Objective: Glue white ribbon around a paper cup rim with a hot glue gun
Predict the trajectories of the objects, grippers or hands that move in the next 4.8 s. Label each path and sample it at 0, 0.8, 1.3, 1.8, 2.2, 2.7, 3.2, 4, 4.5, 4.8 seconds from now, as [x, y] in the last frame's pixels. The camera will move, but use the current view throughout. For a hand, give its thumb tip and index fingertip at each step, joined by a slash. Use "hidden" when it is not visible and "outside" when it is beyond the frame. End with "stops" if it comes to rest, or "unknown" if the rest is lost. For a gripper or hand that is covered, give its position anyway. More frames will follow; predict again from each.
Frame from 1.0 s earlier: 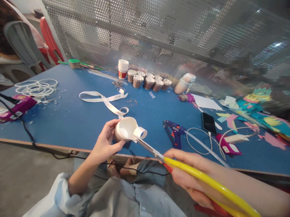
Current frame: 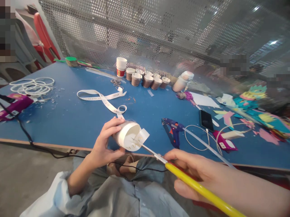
paper cup with ribbon-trimmed rim: [128, 136] [128, 135] [128, 134] [128, 135] [130, 135] [130, 136] [131, 137] [135, 139] [121, 124] [118, 127]
red and yellow scissors: [170, 166] [169, 161] [169, 159] [170, 157] [169, 157] [168, 156] [167, 154] [167, 154] [185, 133] [161, 146]
left hand: [125, 147]/[121, 129] [125, 144]/[124, 127] [124, 144]/[122, 126] [125, 144]/[123, 128] [127, 144]/[127, 128] [127, 143]/[130, 128] [127, 144]/[130, 130] [129, 146]/[134, 133] [121, 132]/[113, 115] [115, 125]/[114, 116]
right hand: [167, 181]/[166, 176] [165, 178]/[165, 171] [164, 173]/[165, 169] [167, 171]/[163, 161] [163, 174]/[163, 163] [163, 173]/[163, 161] [162, 171]/[163, 161] [162, 169]/[166, 161] [185, 139]/[179, 131] [167, 150]/[160, 144]

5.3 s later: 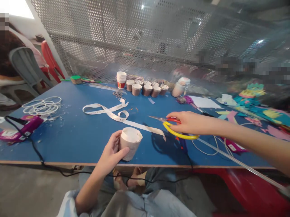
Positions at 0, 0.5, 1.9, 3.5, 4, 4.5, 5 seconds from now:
paper cup with ribbon-trimmed rim: [130, 143] [142, 135] [151, 135] [151, 135] [151, 135] [156, 117] [154, 111]
red and yellow scissors: [168, 122] hidden [176, 115] [178, 118] stops
long white printed ribbon: [107, 111] [107, 111] [122, 97] [185, 110] [181, 109] stops
blue hot glue gun: [179, 135] [179, 135] [179, 135] [179, 135] [179, 135] [178, 120] [169, 117]
left hand: [128, 146]/[124, 132] [143, 144]/[136, 125] [128, 80]/[124, 80] [193, 87]/[182, 80] [146, 146]/[144, 117] [157, 126]/[151, 105] [156, 116]/[151, 107]

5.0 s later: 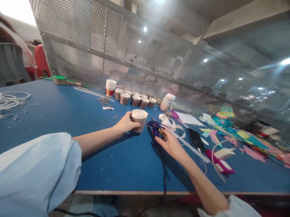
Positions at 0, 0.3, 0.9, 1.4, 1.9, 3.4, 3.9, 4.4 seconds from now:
paper cup with ribbon-trimmed rim: [139, 120] [131, 128] stops
small piece of clear tape: hidden hidden [151, 147] [208, 134] hidden hidden hidden hidden
left hand: [140, 126]/[136, 115] [131, 132]/[132, 122] [130, 135]/[128, 118] [130, 134]/[127, 117] [132, 136]/[127, 118] [125, 120]/[125, 117] [124, 120]/[124, 117] [132, 136]/[128, 118]
right hand: [156, 137]/[157, 133] [151, 145]/[147, 144] [162, 149]/[157, 146] [213, 135]/[209, 133] [189, 119]/[188, 114] [194, 96]/[200, 99] [226, 61]/[219, 67] [168, 164]/[161, 159]

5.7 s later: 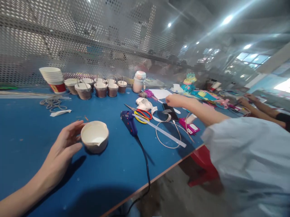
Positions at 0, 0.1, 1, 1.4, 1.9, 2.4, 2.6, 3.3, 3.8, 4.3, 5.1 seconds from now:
long white printed ribbon: [145, 105] [145, 105] [144, 101] [143, 100] [144, 101] [144, 102] [145, 102] [145, 102] [145, 102] [145, 102] [147, 98]
small white ribbon scrap: [60, 113] [60, 113] [60, 113] [60, 113] [60, 113] [60, 113] [60, 113] [81, 102] [124, 98] hidden hidden
small piece of clear tape: hidden hidden [148, 61] [127, 63] [105, 59] outside hidden hidden hidden hidden hidden
right hand: [168, 105]/[167, 105] [164, 108]/[164, 106] [150, 62]/[152, 55] [129, 65]/[129, 59] [140, 80]/[139, 82] [144, 91]/[147, 89] [147, 86]/[149, 83] [141, 108]/[138, 108] [141, 109]/[137, 110] [146, 107]/[142, 109] [142, 107]/[136, 104]

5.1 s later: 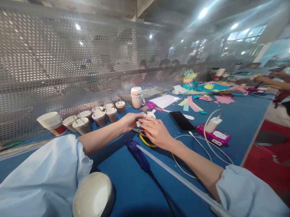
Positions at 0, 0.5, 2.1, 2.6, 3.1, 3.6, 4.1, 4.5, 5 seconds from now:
paper cup with ribbon-trimmed rim: [93, 196] [93, 196] [96, 191] [85, 191] [82, 196] [79, 200] [84, 200] [88, 204] [91, 215]
long white printed ribbon: [149, 116] [145, 120] [141, 128] stops
left hand: [144, 116]/[145, 117] [109, 125]/[109, 125] outside/[86, 175] [83, 214]/[77, 176] outside [53, 216]/[67, 196] [60, 211]/[80, 193] [66, 209]/[65, 216] [71, 213]/[76, 210]
right hand: [146, 129]/[138, 127] [150, 124]/[145, 119] unknown

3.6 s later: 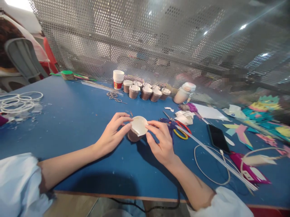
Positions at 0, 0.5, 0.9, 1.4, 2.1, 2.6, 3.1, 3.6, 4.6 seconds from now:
paper cup with ribbon-trimmed rim: [137, 128] [138, 130] [139, 133] [139, 139] [137, 145] [136, 147] [136, 143] [137, 140] [140, 146]
left hand: [130, 124]/[134, 122] [134, 125]/[139, 126] [134, 127]/[133, 129] [135, 130]/[138, 131] [135, 132]/[134, 136] [135, 133]/[134, 135] [135, 128]/[138, 133] [135, 130]/[136, 131] [134, 136]/[145, 137]
right hand: [149, 133]/[144, 127] [143, 133]/[139, 123] [147, 129]/[144, 123] [146, 129]/[142, 130] [143, 132]/[140, 131] [141, 134]/[139, 133] [144, 131]/[138, 132] [147, 129]/[140, 129] [144, 133]/[140, 135]

